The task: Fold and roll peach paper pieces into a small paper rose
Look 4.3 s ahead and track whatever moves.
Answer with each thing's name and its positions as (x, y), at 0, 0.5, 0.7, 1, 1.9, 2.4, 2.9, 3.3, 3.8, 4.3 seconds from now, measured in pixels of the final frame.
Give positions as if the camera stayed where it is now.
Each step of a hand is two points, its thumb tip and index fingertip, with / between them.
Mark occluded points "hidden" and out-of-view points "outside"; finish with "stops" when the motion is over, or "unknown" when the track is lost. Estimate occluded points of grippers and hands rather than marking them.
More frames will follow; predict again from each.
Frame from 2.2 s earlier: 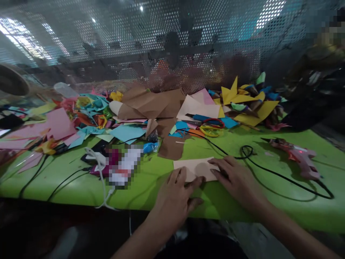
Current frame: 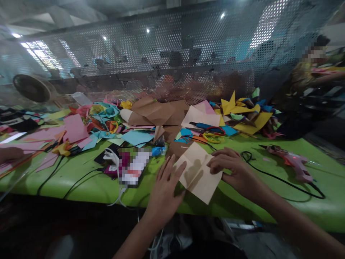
peach paper sheet: (198, 171) (207, 183) (207, 185) (208, 186) (204, 174) (202, 172) (202, 161) (203, 136) (203, 138) (206, 139)
left hand: (180, 187)/(186, 164) (178, 189)/(193, 180) (178, 192)/(193, 187) (183, 195)/(193, 189) (195, 187)/(198, 177) (198, 187)/(199, 175) (193, 159)/(194, 161) (195, 132)/(194, 139) (193, 137)/(195, 141) (191, 139)/(194, 140)
right hand: (220, 169)/(213, 173) (229, 179)/(224, 184) (236, 185)/(224, 183) (233, 185)/(223, 180) (215, 172)/(213, 167) (215, 177)/(210, 174) (211, 155)/(210, 157) (222, 119)/(223, 115) (206, 134)/(207, 141) (204, 136)/(204, 142)

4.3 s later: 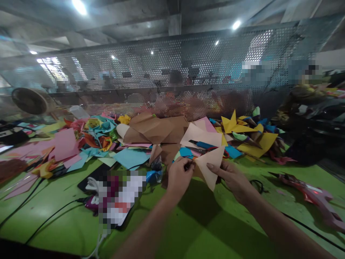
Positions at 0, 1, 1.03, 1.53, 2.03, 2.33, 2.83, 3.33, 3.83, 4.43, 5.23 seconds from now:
peach paper sheet: (208, 165) (206, 165) (206, 166) (212, 165) (210, 165) (209, 164) (208, 163) (207, 164) (209, 162) (213, 163) (215, 160)
left hand: (191, 164)/(195, 165) (191, 163)/(194, 163) (191, 162)/(194, 162) (193, 166)/(196, 161) (190, 163)/(193, 158) (196, 165)/(201, 159) (199, 167)/(199, 158) (193, 170)/(194, 164) (195, 171)/(194, 168) (198, 172)/(200, 168) (198, 175)/(201, 169)
right hand: (206, 165)/(206, 169) (201, 165)/(198, 164) (200, 165)/(197, 164) (200, 171)/(201, 171) (198, 175)/(197, 168) (198, 170)/(200, 167) (199, 170)/(201, 171) (199, 170)/(204, 173) (198, 171)/(201, 175) (200, 168)/(203, 175) (202, 167)/(203, 168)

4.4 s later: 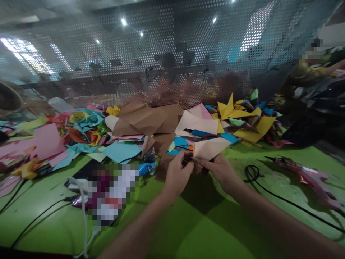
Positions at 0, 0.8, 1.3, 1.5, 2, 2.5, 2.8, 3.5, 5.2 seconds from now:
right hand: (194, 158)/(198, 165) (197, 156)/(198, 158) (197, 157)/(197, 156) (197, 157)/(196, 156) (196, 157)/(199, 160) (196, 159)/(198, 159) (195, 160)/(195, 157) (195, 158)/(195, 157) (206, 148)/(205, 149)

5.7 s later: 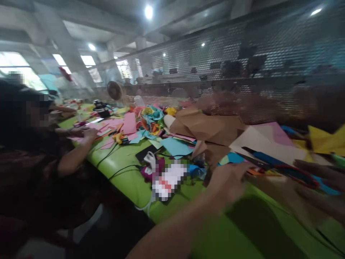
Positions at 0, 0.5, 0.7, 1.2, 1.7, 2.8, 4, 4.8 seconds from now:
peach paper sheet: (283, 191) (282, 192) (285, 197) (280, 196) (277, 195) (275, 185) (283, 189) (274, 192)
left hand: (242, 179)/(255, 166) (246, 180)/(263, 171) (239, 178)/(259, 169) (242, 177)/(260, 170) (243, 178)/(262, 172) (240, 176)/(259, 169) (250, 176)/(253, 176) (260, 181)/(265, 189)

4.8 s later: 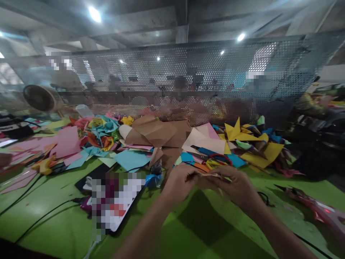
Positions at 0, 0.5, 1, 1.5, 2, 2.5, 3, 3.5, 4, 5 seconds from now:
peach paper sheet: (208, 180) (208, 179) (218, 185) (221, 186) (210, 178) (213, 183) (212, 187) (208, 173) (202, 163) (207, 171)
left hand: (199, 174)/(203, 180) (192, 166)/(193, 171) (202, 174)/(200, 179) (202, 173)/(201, 179) (195, 170)/(196, 174) (202, 177)/(202, 179) (204, 177)/(203, 184) (195, 168)/(195, 175) (189, 163)/(193, 166) (194, 168)/(195, 173)
right hand: (209, 176)/(206, 176) (225, 165)/(213, 160) (216, 177)/(213, 176) (219, 175)/(215, 170) (228, 163)/(222, 155) (214, 173)/(214, 175) (211, 175)/(211, 176) (214, 168)/(213, 160) (210, 170)/(206, 165) (220, 164)/(219, 163)

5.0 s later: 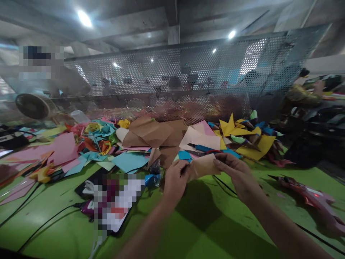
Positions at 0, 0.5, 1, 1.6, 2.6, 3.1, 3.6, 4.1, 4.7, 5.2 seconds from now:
peach paper sheet: (203, 167) (209, 175) (210, 182) (202, 179) (203, 177) (202, 167) (201, 164) (206, 167) (204, 171) (208, 173)
left hand: (190, 165)/(192, 169) (195, 166)/(195, 174) (200, 170)/(201, 177) (196, 166)/(199, 168) (197, 166)/(195, 165) (190, 165)/(193, 164) (189, 166)/(194, 164) (196, 169)/(196, 169) (196, 170)/(199, 164) (199, 174)/(201, 163)
right hand: (215, 159)/(214, 158) (210, 168)/(211, 150) (210, 169)/(205, 169) (209, 172)/(200, 167) (214, 163)/(212, 160) (218, 168)/(211, 152) (205, 176)/(202, 160) (212, 162)/(213, 168) (206, 168)/(205, 165) (210, 163)/(213, 165)

